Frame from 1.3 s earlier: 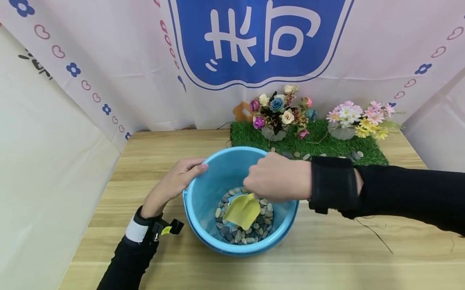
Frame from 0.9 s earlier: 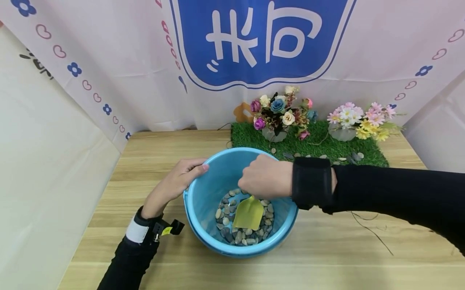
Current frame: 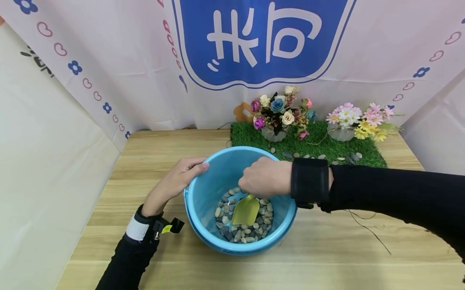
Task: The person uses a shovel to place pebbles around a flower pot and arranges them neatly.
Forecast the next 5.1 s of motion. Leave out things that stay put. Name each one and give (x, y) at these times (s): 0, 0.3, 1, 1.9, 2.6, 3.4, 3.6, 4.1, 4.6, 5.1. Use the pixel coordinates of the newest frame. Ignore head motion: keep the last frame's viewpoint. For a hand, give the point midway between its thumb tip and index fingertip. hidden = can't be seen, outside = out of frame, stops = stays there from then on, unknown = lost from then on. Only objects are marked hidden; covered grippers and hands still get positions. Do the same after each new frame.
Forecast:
yellow plastic shovel: (246, 209) (246, 210) (241, 201) (241, 214) (241, 217) (246, 212) (247, 211) (251, 207) (269, 185) (290, 167)
small scoop of beige pebbles: hidden hidden hidden (243, 234) (242, 239) (245, 238) (245, 237) (247, 232) (261, 195) (280, 173)
right hand: (246, 190) (249, 194) (240, 184) (244, 194) (249, 194) (258, 189) (262, 187) (269, 184) (294, 167) (316, 154)

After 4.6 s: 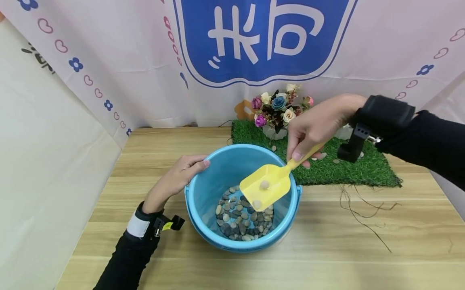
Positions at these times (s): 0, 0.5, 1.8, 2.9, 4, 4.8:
yellow plastic shovel: (269, 184) (290, 165) (293, 152) (285, 150) (285, 147) (298, 151)
small scoop of beige pebbles: (261, 193) (280, 171) (286, 150) (271, 147) hidden (274, 148)
right hand: (294, 165) (317, 152) (310, 154) (296, 154) (295, 150) (309, 158)

